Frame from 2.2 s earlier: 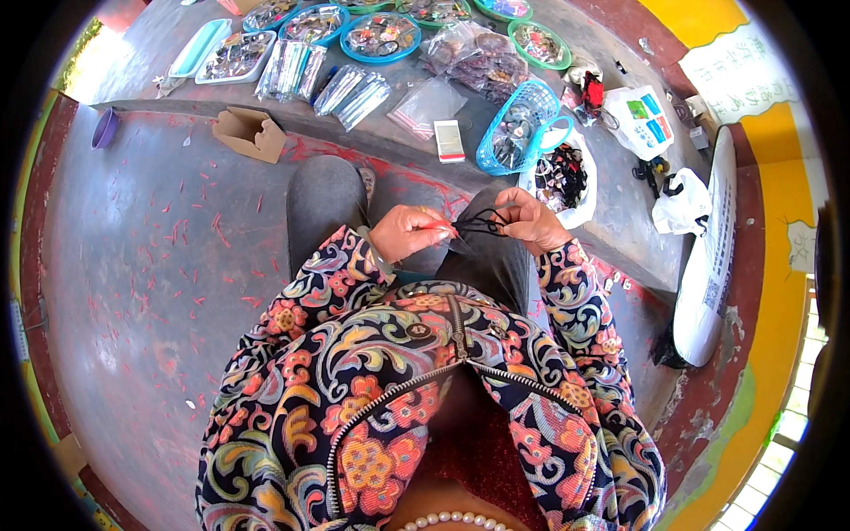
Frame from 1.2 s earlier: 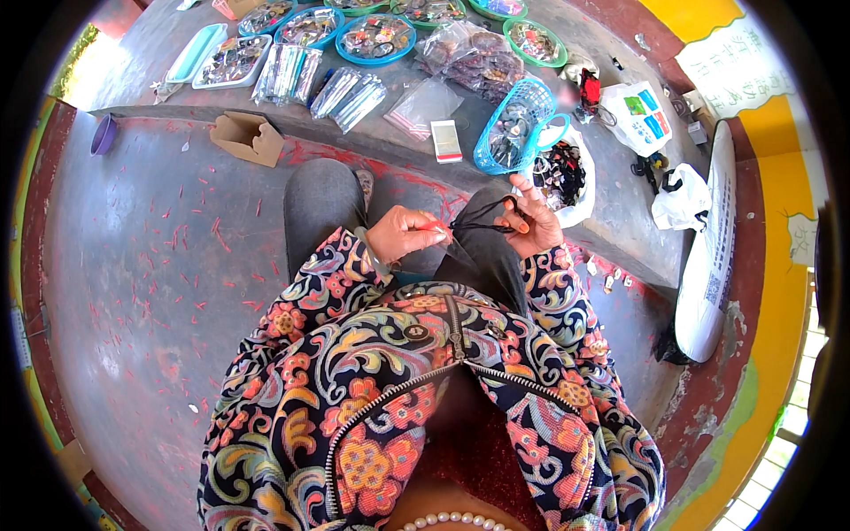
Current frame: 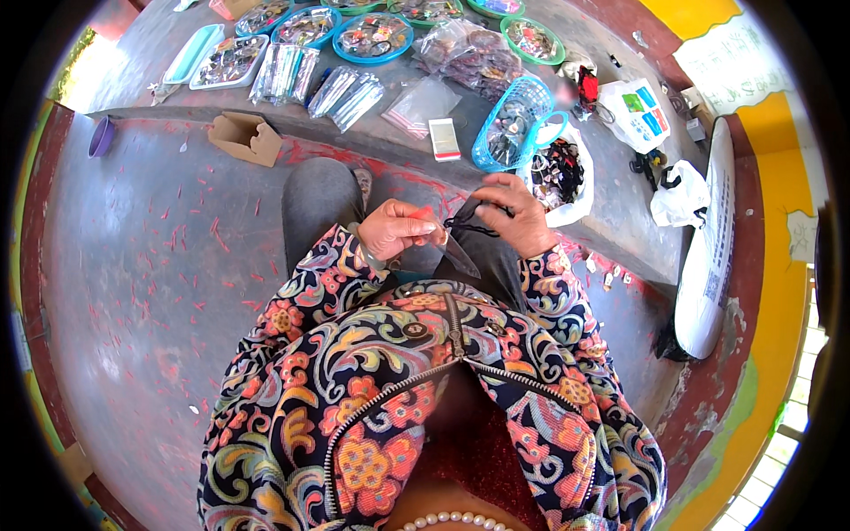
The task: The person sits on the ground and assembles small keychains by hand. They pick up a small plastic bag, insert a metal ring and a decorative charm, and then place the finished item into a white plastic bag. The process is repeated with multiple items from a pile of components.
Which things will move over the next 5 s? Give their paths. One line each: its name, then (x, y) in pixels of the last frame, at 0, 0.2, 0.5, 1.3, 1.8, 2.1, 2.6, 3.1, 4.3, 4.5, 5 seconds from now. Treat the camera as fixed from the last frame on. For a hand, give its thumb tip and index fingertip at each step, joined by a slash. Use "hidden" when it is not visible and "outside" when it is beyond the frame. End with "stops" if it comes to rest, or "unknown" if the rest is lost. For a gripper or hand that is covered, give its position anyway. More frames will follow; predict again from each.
small clear zip bag with red strip: (452, 251) (450, 254) (451, 255) (437, 222) (428, 222) (430, 225) (431, 227) (433, 227) (436, 232) (443, 237) (444, 238)
black cord with small round charm: (473, 222) (464, 233) (464, 227) (482, 208) (472, 211) (460, 221) (452, 224) (446, 222) stops
left hand: (429, 226)/(438, 232) (431, 231)/(439, 238) (432, 232)/(439, 241) (422, 207)/(431, 210) (430, 220)/(431, 226) (430, 225)/(433, 230) (434, 227)/(435, 232) (434, 228)/(432, 234) (437, 227)/(436, 230) stops
right hand: (482, 213)/(477, 194) (468, 243)/(454, 213) (467, 237)/(455, 223) (489, 207)/(482, 203) (483, 208)/(479, 209) (468, 217)/(466, 217) (460, 220)/(456, 215) (449, 223)/(442, 211) (447, 219)/(443, 215) (447, 221)/(447, 216) (445, 227)/(445, 224)

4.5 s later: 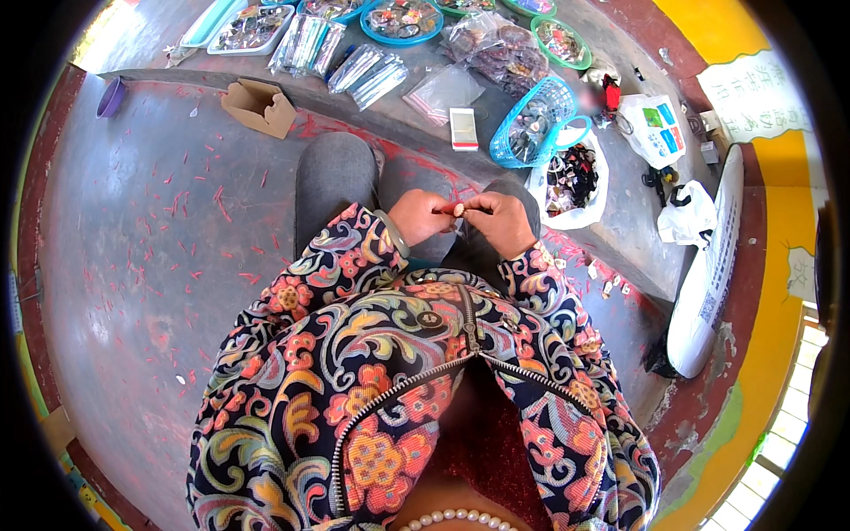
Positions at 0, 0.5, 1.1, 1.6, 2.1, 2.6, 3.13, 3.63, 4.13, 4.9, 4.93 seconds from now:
black cord with small round charm: (460, 210) (460, 213) (462, 217) (466, 218) (469, 216) (474, 222) (476, 211) (479, 205) (462, 210) (456, 207) (456, 207)
left hand: (457, 218)/(456, 221) (457, 221)/(455, 223) (457, 219)/(464, 221) (457, 211)/(461, 221) (451, 202)/(461, 208) (451, 224)/(463, 216) (447, 227)/(458, 218) (454, 217)/(464, 212) (453, 194)/(463, 207) (447, 189)/(459, 203) (446, 189)/(458, 203)
right hand: (466, 213)/(466, 207) (464, 219)/(464, 216) (472, 216)/(469, 213) (466, 221)/(465, 218) (468, 221)/(464, 209) (468, 233)/(465, 201) (483, 213)/(478, 204) (487, 196)/(485, 199) (468, 207)/(469, 205) (472, 209)/(467, 193) (471, 208)/(466, 194)

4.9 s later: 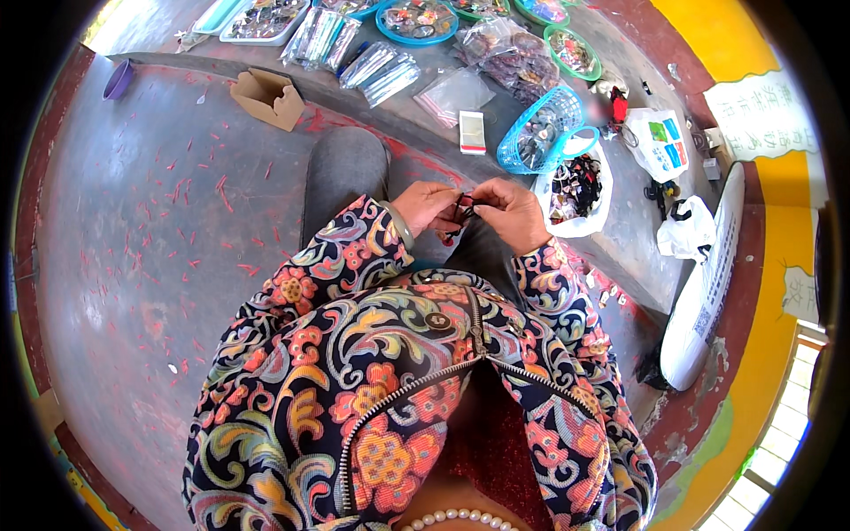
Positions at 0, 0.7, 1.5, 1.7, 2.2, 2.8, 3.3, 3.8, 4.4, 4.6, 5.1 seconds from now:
small clear zip bag with red strip: (456, 220) (458, 212) (471, 206) (476, 215) (486, 212) (483, 212) (484, 218) (473, 220) (467, 229) (463, 222) (466, 213)
black cord with small round charm: (465, 208) (463, 202) (475, 199) (477, 214) (488, 211) (485, 211) (481, 222) (473, 222) (467, 230) (463, 222) (463, 223)
left hand: (456, 190)/(466, 205) (449, 181)/(463, 191) (466, 181)/(484, 181) (473, 192)/(487, 198) (479, 185)/(497, 192) (481, 185)/(496, 194) (486, 185)/(501, 195) (476, 182)/(490, 193) (478, 189)/(491, 196) (471, 181)/(485, 188) (462, 173)/(479, 182)
right hand: (480, 210)/(475, 196) (481, 200)/(479, 181) (494, 200)/(496, 187) (494, 216)/(488, 204) (509, 214)/(507, 200) (507, 214)/(504, 199) (486, 227)/(480, 209) (485, 220)/(484, 197) (479, 220)/(472, 207) (488, 219)/(484, 202) (493, 203)/(500, 188)

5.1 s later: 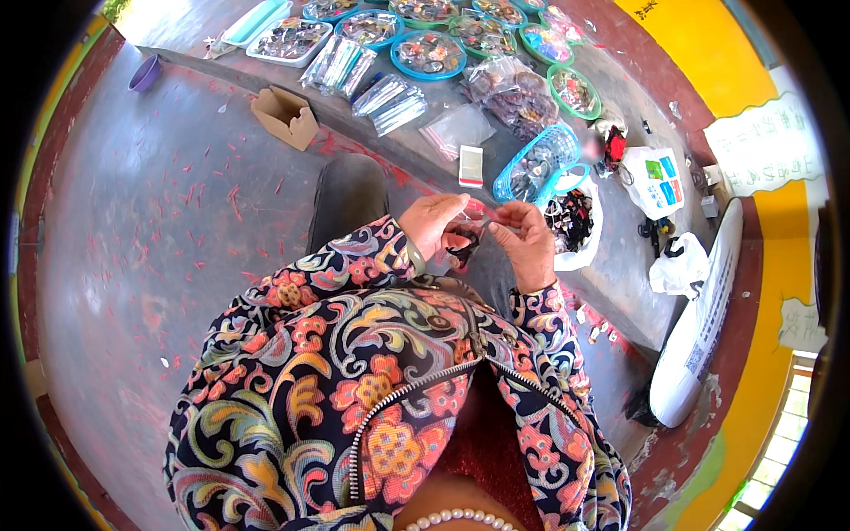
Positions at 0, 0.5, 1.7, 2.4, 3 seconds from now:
left hand: (463, 197)/(479, 208) (476, 217)/(487, 211) (464, 214)/(473, 216) (465, 218)/(478, 222) (470, 222)/(477, 221)
right hand: (491, 228)/(498, 214) (496, 222)/(491, 218) (498, 225)/(492, 227) (504, 227)/(497, 232) (491, 224)/(492, 215)

